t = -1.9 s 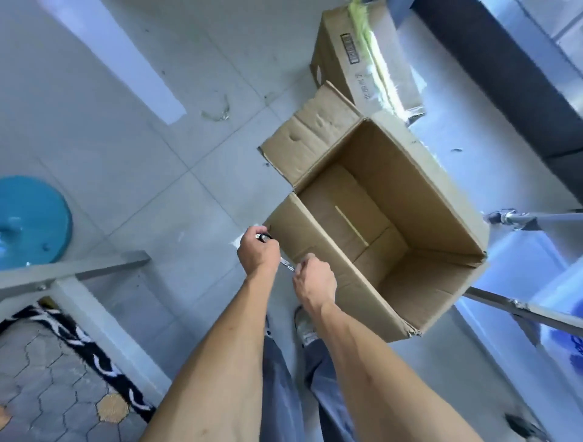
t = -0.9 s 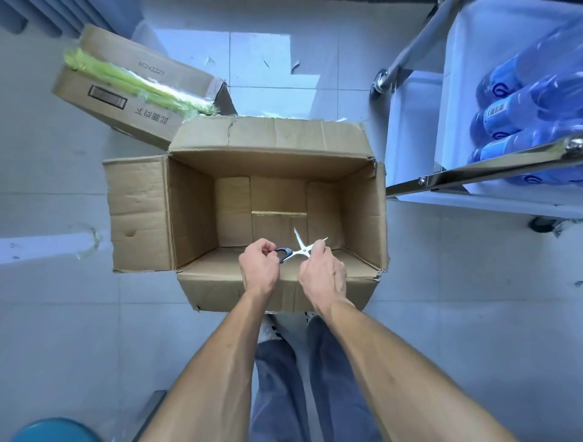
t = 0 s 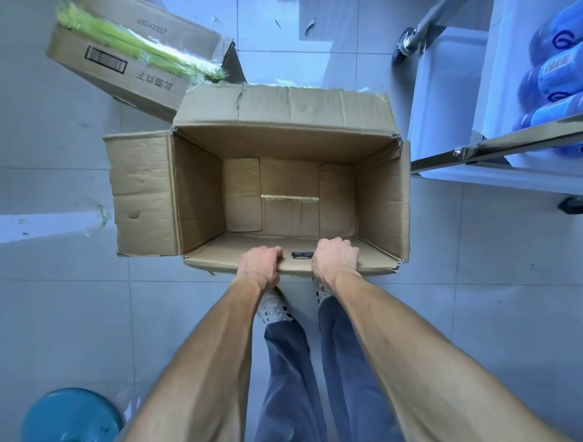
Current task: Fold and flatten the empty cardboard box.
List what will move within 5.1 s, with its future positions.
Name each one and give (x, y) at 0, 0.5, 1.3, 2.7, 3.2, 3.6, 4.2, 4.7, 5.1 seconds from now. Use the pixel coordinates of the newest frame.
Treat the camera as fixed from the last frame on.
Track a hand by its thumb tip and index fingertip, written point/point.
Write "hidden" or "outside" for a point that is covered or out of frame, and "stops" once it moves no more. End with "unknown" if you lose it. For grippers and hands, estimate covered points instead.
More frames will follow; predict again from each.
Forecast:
large cardboard detergent box: (287, 187) (283, 241) (255, 251) (248, 222) (247, 229) (253, 223) (233, 185) (241, 184) (231, 277)
black-handled scissors: (308, 255) (296, 262) (287, 238) (313, 236) (321, 236) (317, 220) (315, 218) (326, 213) (309, 211)
left hand: (273, 264)/(282, 258) (255, 289)/(265, 290) (260, 302)/(253, 297) (198, 213)/(156, 190) (190, 274)/(155, 286) (194, 272)/(174, 291) (190, 258)/(162, 272) (126, 264)/(118, 288) (24, 275)/(28, 290)
right hand: (326, 254)/(325, 252) (316, 255)/(319, 255) (294, 232)/(297, 235) (317, 243)/(327, 230) (322, 236)/(336, 238) (319, 223)/(327, 227) (320, 222)/(327, 224) (342, 227)/(347, 236) (340, 243)/(348, 250)

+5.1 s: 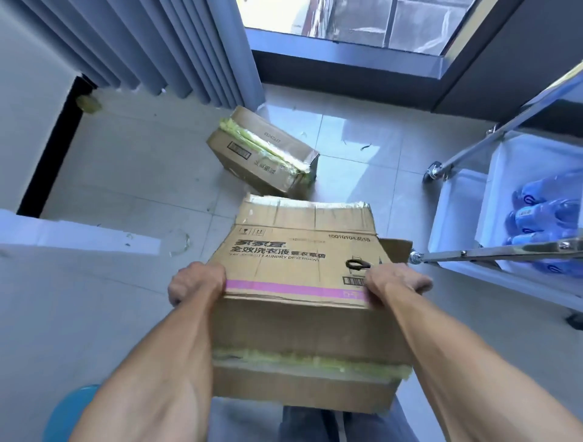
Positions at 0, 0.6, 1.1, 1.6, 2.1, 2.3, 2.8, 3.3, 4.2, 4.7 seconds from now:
large cardboard detergent box: (301, 301) (295, 342) (292, 273) (295, 277) (301, 273) (300, 267) (304, 228) (309, 264) (309, 272) (314, 270)
black-handled scissors: (366, 265) (357, 257) (317, 275) (332, 271) (356, 259) (364, 254) (352, 215) (310, 255) (237, 287) (266, 282)
left hand: (209, 265)/(199, 275) (224, 257)/(213, 257) (273, 287)/(251, 258) (260, 261)/(235, 238) (242, 239)/(220, 242) (233, 237)/(219, 250) (252, 231)/(230, 227) (275, 285)/(268, 274) (241, 291)/(231, 303) (248, 296)/(226, 301)
right hand: (384, 287)/(387, 294) (369, 267)/(373, 268) (324, 275)/(329, 261) (343, 275)/(348, 273) (368, 272)/(372, 278) (368, 268)/(373, 272) (355, 229)/(368, 227) (322, 266)/(321, 267) (245, 282)/(256, 286) (275, 280)/(282, 282)

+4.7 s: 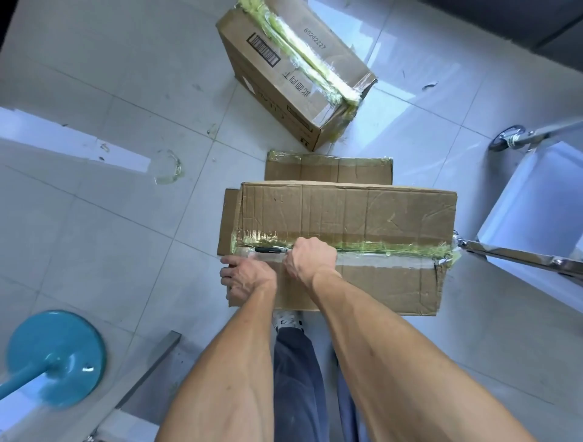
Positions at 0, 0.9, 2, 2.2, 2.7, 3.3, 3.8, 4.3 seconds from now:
large cardboard detergent box: (342, 242) (346, 246) (344, 248) (349, 250) (348, 251) (347, 252) (349, 249) (365, 255)
black-handled scissors: (279, 250) (312, 269) (378, 267) (378, 272) (360, 273) (445, 267) (451, 269) (434, 286)
left hand: (250, 260)/(220, 261) (289, 283)/(277, 258) (298, 277)/(281, 257) (330, 279)/(330, 262) (335, 285)/(335, 279) (344, 287)/(338, 270) (349, 286)/(336, 259) (411, 273)/(415, 287)
right hand: (292, 249)/(299, 253) (328, 266)/(333, 268) (394, 276)/(394, 292) (394, 276)/(397, 296) (377, 277)/(379, 292) (460, 278)/(460, 284) (461, 282)/(453, 289) (448, 298)/(444, 308)

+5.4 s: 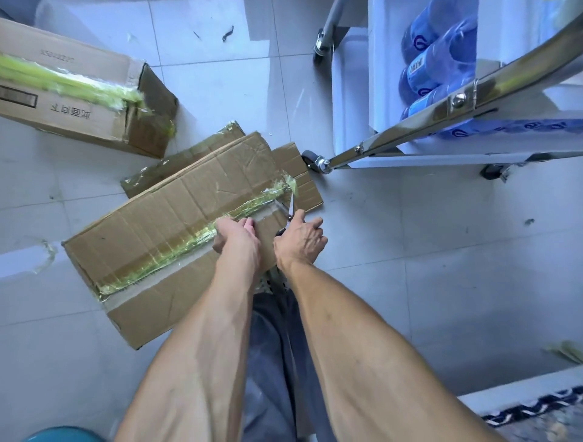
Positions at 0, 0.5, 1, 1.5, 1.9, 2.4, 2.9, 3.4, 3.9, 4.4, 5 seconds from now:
large cardboard detergent box: (187, 237) (185, 228) (189, 228) (190, 228) (191, 229) (191, 227) (192, 227) (192, 228) (192, 226) (193, 226) (192, 231)
black-handled scissors: (290, 219) (289, 219) (291, 219) (302, 216) (298, 209) (301, 212) (301, 214) (303, 202) (299, 191) (294, 200) (279, 228)
left hand: (233, 226)/(235, 221) (235, 231)/(230, 224) (229, 220)/(231, 223) (229, 219)/(229, 224) (231, 220)/(233, 223) (257, 212)/(253, 207) (259, 207)/(259, 205) (257, 208)/(256, 204) (256, 209)/(252, 204) (249, 211)/(245, 210) (240, 231)/(237, 229)
right hand: (285, 238)/(299, 223) (291, 230)/(294, 221) (289, 234)/(299, 225) (307, 240)/(310, 223) (310, 232)/(303, 213) (308, 238)/(306, 222) (308, 239)/(307, 223) (318, 220)/(312, 206) (317, 205)/(305, 191) (310, 215)/(300, 202) (276, 241)/(283, 229)

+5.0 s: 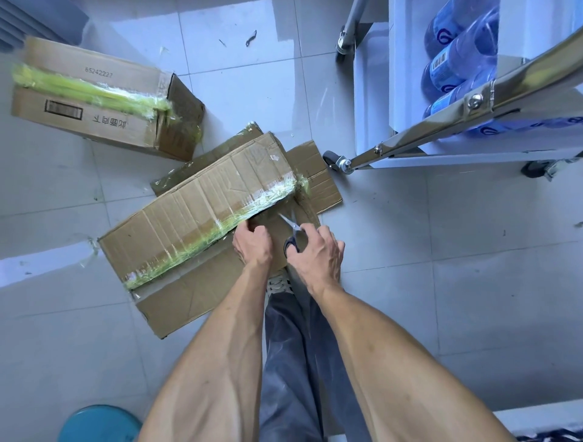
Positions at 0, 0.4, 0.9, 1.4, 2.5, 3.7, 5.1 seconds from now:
large cardboard detergent box: (211, 233) (208, 232) (205, 230) (211, 229) (208, 229) (226, 225) (226, 225)
black-handled scissors: (295, 231) (314, 205) (296, 223) (293, 224) (302, 196) (120, 320) (126, 324)
left hand: (257, 233)/(254, 231) (259, 230)/(252, 227) (235, 229)/(230, 215) (241, 234)/(244, 227) (248, 221)/(251, 224) (83, 284)/(81, 269) (105, 329)/(97, 319)
right hand: (292, 244)/(299, 231) (320, 221)/(316, 209) (307, 233)/(302, 224) (309, 235)/(303, 226) (307, 208)/(307, 193) (119, 332)/(117, 323) (116, 331)/(126, 321)

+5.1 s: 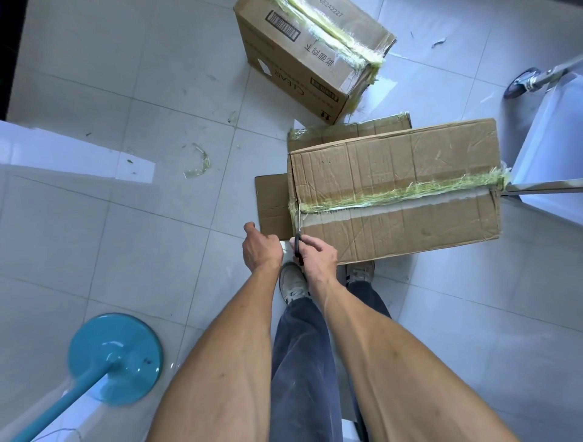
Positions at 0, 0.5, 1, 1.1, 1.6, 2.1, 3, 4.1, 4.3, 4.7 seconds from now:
large cardboard detergent box: (392, 191) (392, 191) (392, 191) (392, 191) (390, 195) (392, 201) (387, 209) (369, 227) (337, 226) (260, 211)
black-handled scissors: (298, 241) (302, 240) (306, 247) (307, 254) (365, 234) (364, 222) (404, 265) (444, 274) (426, 252) (311, 167)
left hand: (262, 238)/(250, 226) (268, 230)/(256, 217) (272, 226)/(262, 212) (274, 224)/(268, 210) (301, 218)/(305, 214) (301, 229)/(308, 226) (337, 189)/(329, 165) (292, 258)/(289, 274) (268, 293)/(270, 307) (264, 293)/(271, 306)
right hand: (290, 242)/(294, 238) (296, 251)/(298, 243) (308, 255)/(305, 245) (306, 266)/(306, 256) (360, 238)/(366, 237) (361, 229)/(366, 230) (399, 268)/(408, 277) (427, 284)/(437, 276) (410, 271)/(423, 253) (318, 184)/(313, 162)

